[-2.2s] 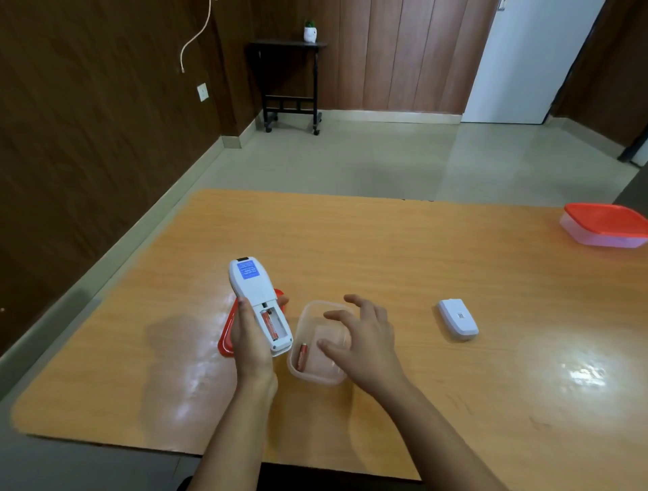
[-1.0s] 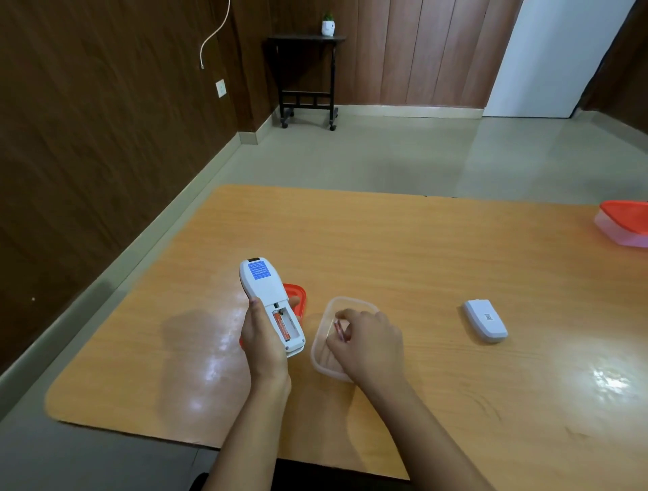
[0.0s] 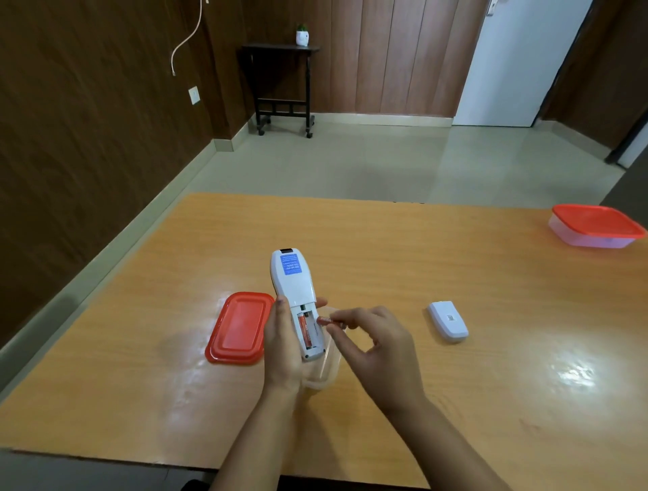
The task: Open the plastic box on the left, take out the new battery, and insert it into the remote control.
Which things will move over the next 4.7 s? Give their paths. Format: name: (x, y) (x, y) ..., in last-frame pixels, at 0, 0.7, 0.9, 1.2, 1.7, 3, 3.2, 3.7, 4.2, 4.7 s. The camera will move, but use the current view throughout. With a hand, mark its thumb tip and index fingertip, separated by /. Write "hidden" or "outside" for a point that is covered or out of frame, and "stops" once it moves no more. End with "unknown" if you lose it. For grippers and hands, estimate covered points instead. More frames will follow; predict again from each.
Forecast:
white remote control: (298, 302) (308, 307) (302, 304) (313, 304) (323, 309) (322, 300) (321, 300) (318, 300) (343, 301) (357, 305)
red battery: (330, 323) (319, 331) (318, 328) (328, 328) (339, 336) hidden hidden hidden hidden hidden
white battery cover: (448, 320) (448, 320) (448, 320) (448, 320) (441, 318) (341, 323) (338, 324) (336, 323) hidden hidden
left hand: (284, 296)/(310, 289) (293, 299)/(320, 295) (287, 298)/(316, 288) (301, 299)/(322, 284) (311, 302)/(330, 289) (335, 314)/(333, 290) (330, 311)/(331, 286) (325, 306)/(328, 288) (327, 301)/(317, 276) (335, 306)/(315, 278)
right hand: (330, 326)/(331, 320) (318, 345)/(323, 317) (318, 342)/(318, 336) (328, 340)/(324, 345) (422, 336)/(446, 298) (335, 335)/(344, 304) (347, 328)/(344, 341) (342, 324)/(342, 341) (360, 326)/(340, 325) (353, 338)/(363, 305)

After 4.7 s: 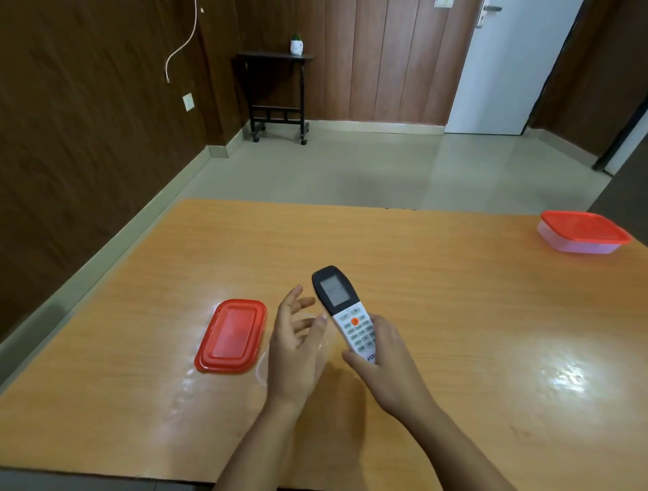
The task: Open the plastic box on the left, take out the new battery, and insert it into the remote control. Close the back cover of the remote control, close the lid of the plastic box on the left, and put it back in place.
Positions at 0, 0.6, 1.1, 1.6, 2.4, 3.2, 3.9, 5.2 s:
white remote control: (347, 313) (357, 336) (351, 336) stops
small red lid: (231, 335) (233, 328) (258, 314) (300, 339) (276, 362) (297, 367) (294, 342) (57, 370)
clear plastic box: (266, 366) (266, 366) (266, 366) (266, 366) (272, 390) (293, 383) (292, 369) (54, 408)
left hand: (326, 314)/(306, 285) (256, 339)/(236, 318) (226, 308)/(248, 308) (271, 321)/(278, 314) (245, 327)/(236, 351) (258, 314)/(254, 356) (297, 378)/(274, 298) (263, 352)/(247, 321)
right hand: (344, 345)/(354, 313) (354, 358)/(372, 306) (338, 336)/(346, 293) (329, 330)/(332, 305) (313, 361)/(325, 367) (343, 310)/(351, 356) (348, 307)/(318, 330) (297, 353)/(297, 354)

